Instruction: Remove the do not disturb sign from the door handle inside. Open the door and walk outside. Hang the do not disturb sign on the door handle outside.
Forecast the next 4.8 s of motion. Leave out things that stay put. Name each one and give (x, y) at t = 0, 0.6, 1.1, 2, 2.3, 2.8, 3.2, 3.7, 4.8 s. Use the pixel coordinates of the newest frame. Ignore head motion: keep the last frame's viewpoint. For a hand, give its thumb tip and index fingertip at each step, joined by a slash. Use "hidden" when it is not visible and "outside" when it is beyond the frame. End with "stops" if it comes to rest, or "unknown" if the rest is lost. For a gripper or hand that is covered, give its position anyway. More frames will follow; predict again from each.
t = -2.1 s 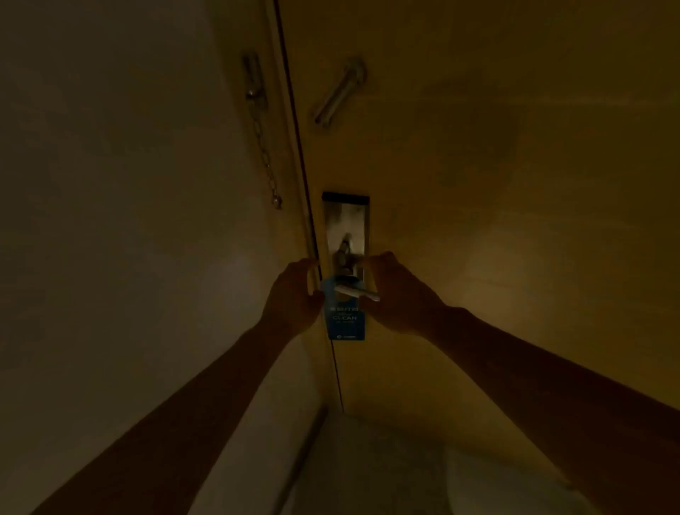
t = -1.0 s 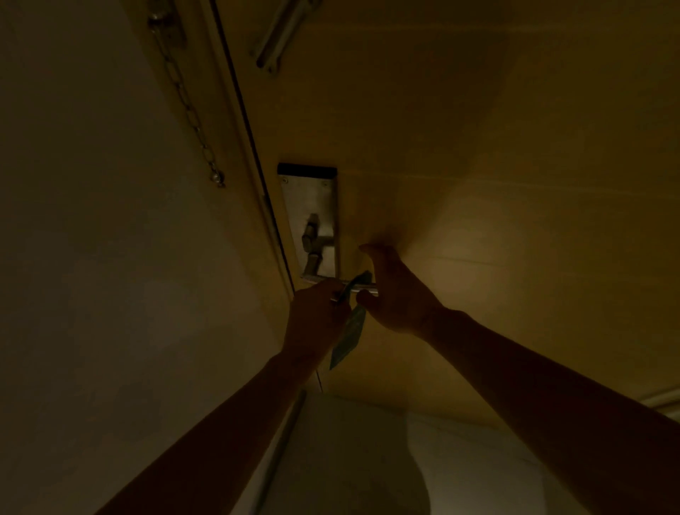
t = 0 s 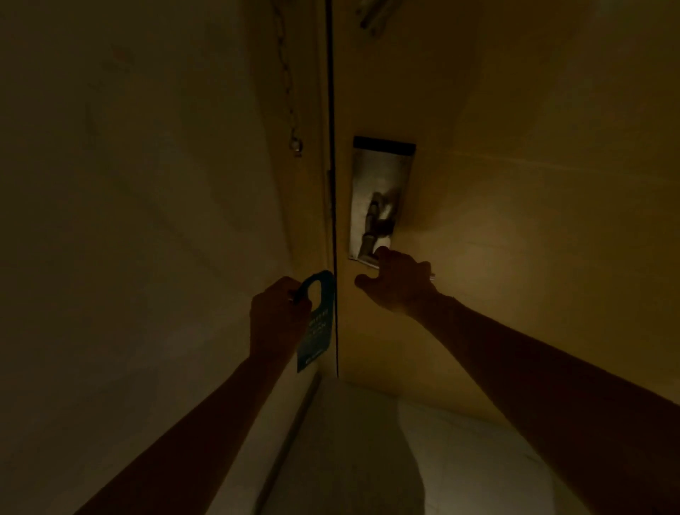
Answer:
blue and yellow door hanger sign: (317, 322) (277, 352) (245, 470) outside outside hidden hidden hidden hidden
wooden door with metal lever handle: (505, 196) (485, 221) (517, 281) outside hidden hidden hidden hidden hidden
left hand: (302, 291)/(303, 296) (260, 329)/(264, 336) (217, 427)/(226, 432) outside outside outside unknown
right hand: (355, 274)/(375, 256) (348, 269)/(357, 292) (344, 368)/(370, 361) outside unknown

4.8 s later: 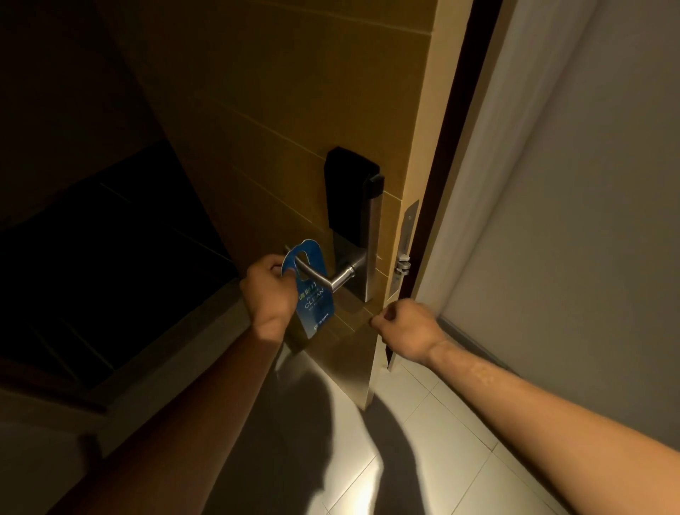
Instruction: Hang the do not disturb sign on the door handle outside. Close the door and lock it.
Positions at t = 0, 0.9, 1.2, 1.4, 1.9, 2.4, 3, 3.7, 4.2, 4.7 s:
blue and yellow door hanger sign: (311, 291) (355, 280) (355, 282) (355, 283) (349, 311) (349, 311) (349, 311) hidden hidden hidden
wooden door with metal lever handle: (303, 154) (304, 167) (304, 167) (304, 167) (304, 167) (270, 99) (178, 46) outside outside outside
left hand: (291, 273)/(292, 262) (359, 287)/(356, 280) (361, 288)/(355, 281) (367, 287)/(353, 284) (360, 141)/(345, 136) (309, 94)/(267, 51) outside outside outside outside
right hand: (372, 315)/(376, 329) (357, 305)/(350, 317) (356, 310)/(349, 309) (364, 308)/(358, 314) (420, 141)/(442, 128) (391, 88)/(449, 25) (316, 124)/(235, 85) outside outside outside

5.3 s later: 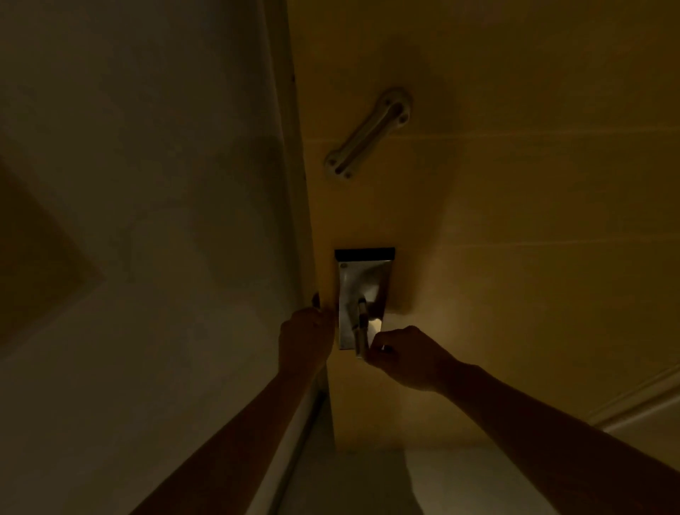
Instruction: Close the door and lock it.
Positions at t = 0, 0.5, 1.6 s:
wooden door with metal lever handle: (489, 234) (471, 210) (464, 199)
left hand: (327, 310)/(329, 330) (347, 265)/(346, 267) (363, 239)/(353, 241)
right hand: (363, 352)/(372, 359) (355, 286)/(365, 304) (362, 254)/(358, 266)

